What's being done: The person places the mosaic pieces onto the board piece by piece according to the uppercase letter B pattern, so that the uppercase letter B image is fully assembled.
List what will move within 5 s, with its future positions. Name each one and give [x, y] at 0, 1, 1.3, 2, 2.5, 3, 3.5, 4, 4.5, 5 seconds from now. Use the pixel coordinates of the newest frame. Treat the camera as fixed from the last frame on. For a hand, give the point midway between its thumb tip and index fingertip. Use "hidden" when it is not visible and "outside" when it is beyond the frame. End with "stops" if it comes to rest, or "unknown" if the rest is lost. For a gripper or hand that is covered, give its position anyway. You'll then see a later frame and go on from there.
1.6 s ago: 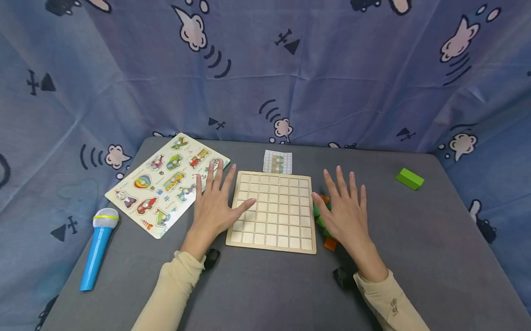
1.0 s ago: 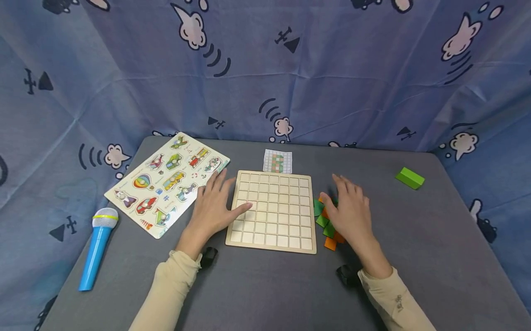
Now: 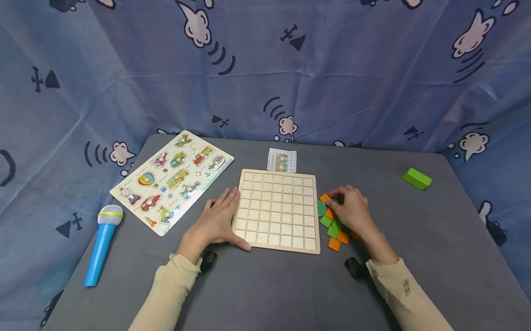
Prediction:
orange square tile: [325, 198] [289, 188] [278, 185] [268, 184] stops
right hand: [337, 199] [300, 186] [289, 184] [278, 183] [279, 185] [309, 190] [342, 194] [349, 209] [350, 218] [351, 218]

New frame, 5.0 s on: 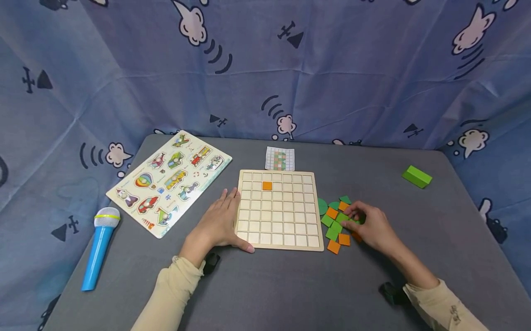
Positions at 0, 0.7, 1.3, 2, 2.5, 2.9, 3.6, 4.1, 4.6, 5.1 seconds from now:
light green square tile: [343, 218] [310, 200] [286, 188] [283, 185] [277, 186] stops
right hand: [351, 218] [320, 198] [297, 185] [292, 181] [287, 183] [286, 184] [309, 189] [343, 189] [356, 194] [354, 198]

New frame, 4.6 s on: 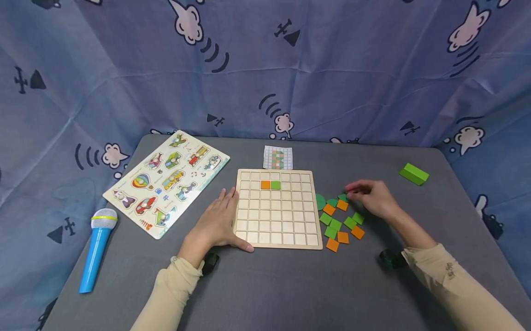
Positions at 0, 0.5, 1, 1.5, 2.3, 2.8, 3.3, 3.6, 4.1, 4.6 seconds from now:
dark green quarter-circle tile: [343, 197] [342, 197] [343, 194] [332, 186] [297, 182] [287, 184] stops
right hand: [354, 192] [352, 196] [351, 193] [338, 185] [307, 181] [295, 182] [294, 183] [294, 184] [301, 184] [320, 182]

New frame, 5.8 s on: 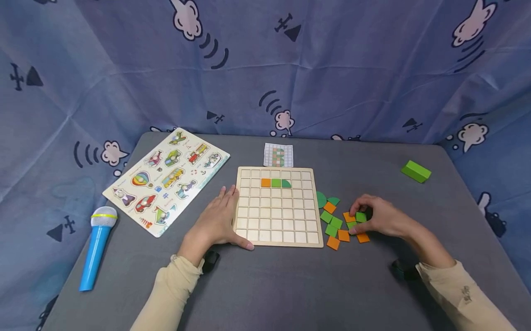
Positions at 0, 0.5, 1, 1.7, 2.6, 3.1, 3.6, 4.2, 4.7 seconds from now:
light green square tile: [352, 224] [349, 219] [347, 210] [338, 199] [285, 192] [272, 193] [265, 192] stops
orange square tile: [348, 217] [346, 210] [344, 199] stops
right hand: [357, 223] [356, 220] [354, 212] [341, 203] [294, 191] [280, 191] [274, 189] [276, 192] [294, 194]

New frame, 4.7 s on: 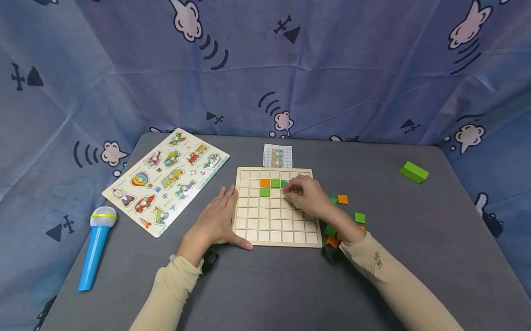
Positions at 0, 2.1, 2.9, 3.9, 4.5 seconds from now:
orange square tile: [343, 200] [332, 198] [294, 190] [286, 193] [286, 193]
right hand: [293, 194] [341, 196] [305, 187] [297, 190] [322, 189]

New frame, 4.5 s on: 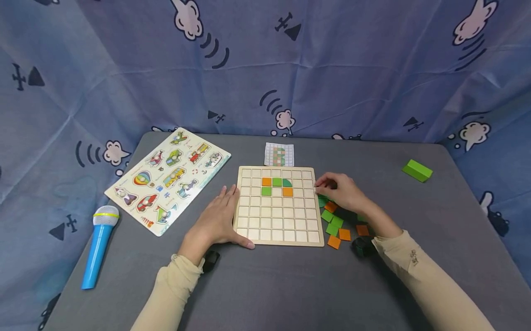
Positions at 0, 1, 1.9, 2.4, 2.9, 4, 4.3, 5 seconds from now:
dark green quarter-circle tile: hidden [333, 198] [314, 191] [296, 198] [287, 201] stops
right hand: [324, 188] [343, 200] [321, 193] [306, 197] [298, 200] [313, 193] [325, 189] [342, 202]

